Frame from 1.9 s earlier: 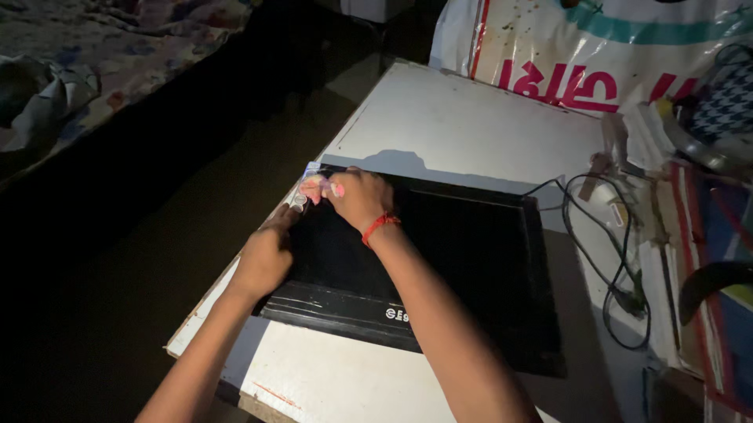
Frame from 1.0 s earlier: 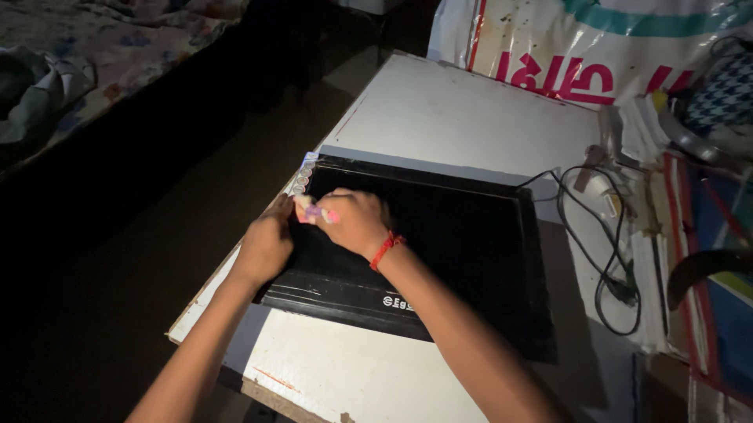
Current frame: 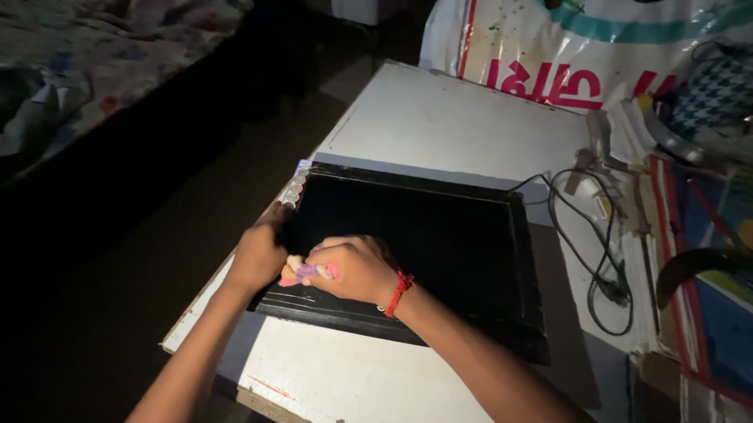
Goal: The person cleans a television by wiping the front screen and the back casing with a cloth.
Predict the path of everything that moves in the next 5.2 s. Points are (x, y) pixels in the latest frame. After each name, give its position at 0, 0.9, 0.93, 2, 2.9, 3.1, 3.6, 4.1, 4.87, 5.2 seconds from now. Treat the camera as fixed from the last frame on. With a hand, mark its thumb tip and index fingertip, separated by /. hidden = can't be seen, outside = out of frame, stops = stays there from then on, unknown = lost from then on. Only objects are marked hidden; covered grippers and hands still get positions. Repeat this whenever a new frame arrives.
pink, purple and yellow cloth: (306, 271) (314, 202) (313, 200) (308, 219) (312, 271) (312, 271) (324, 241) (344, 199) (345, 218) (345, 243)
right hand: (305, 282)/(311, 271) (318, 203)/(321, 201) (319, 201)/(322, 198) (311, 223)/(311, 219) (313, 282)/(313, 267) (311, 283)/(314, 267) (330, 245)/(329, 236) (349, 203)/(350, 198) (346, 225)/(347, 213) (346, 251)/(347, 236)

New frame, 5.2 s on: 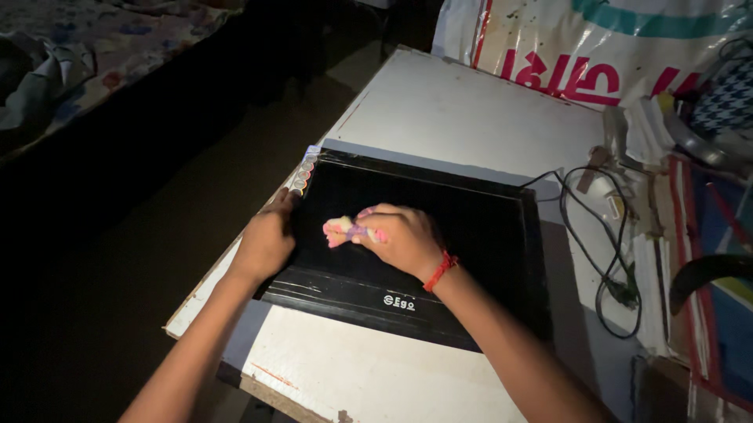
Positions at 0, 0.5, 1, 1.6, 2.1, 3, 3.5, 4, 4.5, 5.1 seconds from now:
pink, purple and yellow cloth: (354, 231) (356, 268) (354, 264) (356, 222) (368, 190) (365, 268) (364, 269) (369, 227) (379, 186) (374, 200)
right hand: (355, 240)/(356, 224) (359, 277)/(361, 261) (356, 272)/(359, 255) (359, 228)/(364, 219) (370, 194)/(376, 189) (365, 275)/(367, 261) (367, 278)/(370, 260) (373, 231)/(376, 222) (383, 189)/(384, 184) (375, 205)/(379, 195)

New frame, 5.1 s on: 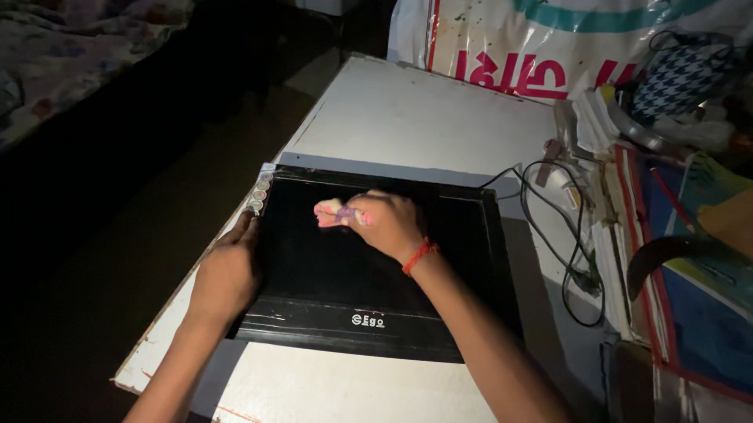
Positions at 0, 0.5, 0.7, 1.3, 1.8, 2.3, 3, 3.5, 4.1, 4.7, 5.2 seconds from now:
pink, purple and yellow cloth: (342, 214) (335, 263) (339, 288) (346, 281) (360, 238) (370, 198) (370, 222) (375, 266) (375, 286) (371, 272) (380, 211)
left hand: (245, 262)/(254, 216) (247, 263)/(252, 217) (250, 270)/(252, 217) (250, 266)/(255, 215) (248, 259)/(255, 217) (249, 259)/(256, 217) (249, 265)/(255, 217) (248, 265)/(253, 217) (256, 264)/(268, 225) (263, 267)/(267, 231) (267, 268)/(280, 233)
right hand: (344, 219)/(348, 208) (338, 270)/(340, 257) (341, 297)/(344, 282) (347, 289)/(350, 271) (362, 245)/(362, 232) (373, 201)/(382, 198) (370, 228)/(375, 217) (375, 276)/(381, 255) (377, 295)/(380, 273) (374, 281)/(378, 262) (388, 219)/(394, 208)

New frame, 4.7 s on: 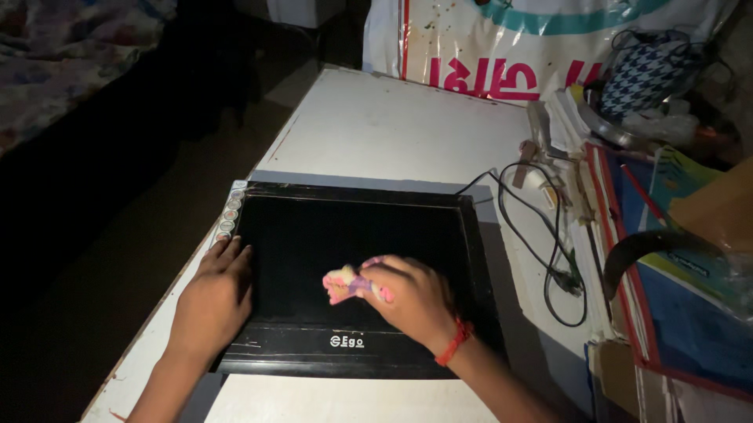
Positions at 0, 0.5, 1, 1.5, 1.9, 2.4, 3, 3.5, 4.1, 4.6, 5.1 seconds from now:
pink, purple and yellow cloth: (355, 284) (362, 221) (363, 215) (363, 253) (363, 292) (363, 282) (366, 225) (366, 209) (366, 239) (381, 298) (385, 285)
left hand: (246, 284)/(248, 247) (249, 285)/(262, 249) stops
right hand: (359, 293)/(362, 274) (371, 229)/(377, 217) (372, 224)/(378, 214) (370, 261)/(376, 251) (369, 302)/(373, 284) (368, 293)/(372, 274) (370, 232)/(377, 220) (373, 215)/(379, 205) (370, 245)/(377, 236) (387, 308)/(388, 286) (388, 298)/(392, 270)

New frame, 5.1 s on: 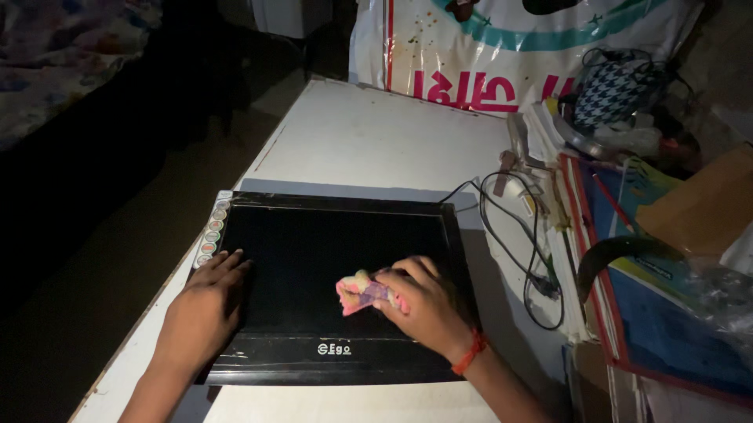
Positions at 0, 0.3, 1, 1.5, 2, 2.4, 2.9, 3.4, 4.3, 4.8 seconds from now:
pink, purple and yellow cloth: (371, 293) (375, 263) (391, 205) (397, 228) (414, 288) (418, 314) (418, 266) (412, 211) (413, 254) (423, 320)
right hand: (374, 305)/(378, 277) (383, 274)/(384, 251) (401, 216)/(408, 202) (409, 237)/(414, 226) (426, 299)/(426, 280) (421, 328)/(429, 298) (430, 272)/(432, 258) (424, 217)/(427, 206) (425, 258)/(425, 244) (434, 326)/(429, 303)

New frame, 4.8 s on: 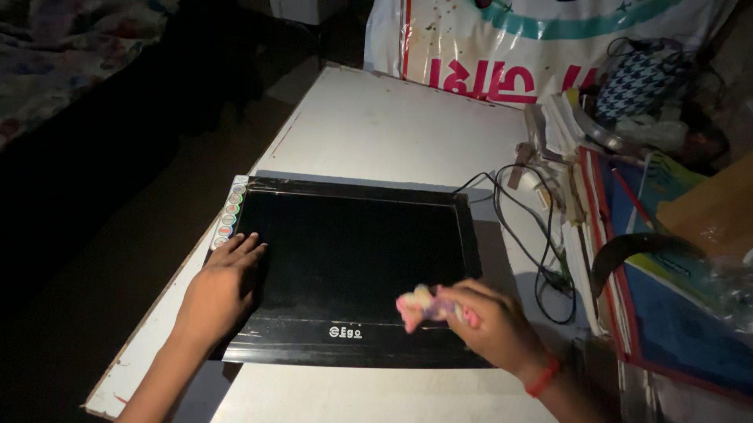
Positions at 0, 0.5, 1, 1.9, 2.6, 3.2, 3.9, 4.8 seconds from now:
pink, purple and yellow cloth: (434, 308) (423, 331) (349, 333) (311, 332) (427, 333) (376, 333) (303, 314) (284, 231)
right hand: (445, 315)/(441, 292) (426, 342)/(424, 323) (349, 338)/(349, 322) (317, 340)/(312, 323) (431, 344)/(426, 324) (374, 341)/(373, 325) (308, 323)/(306, 307) (290, 230)/(290, 228)

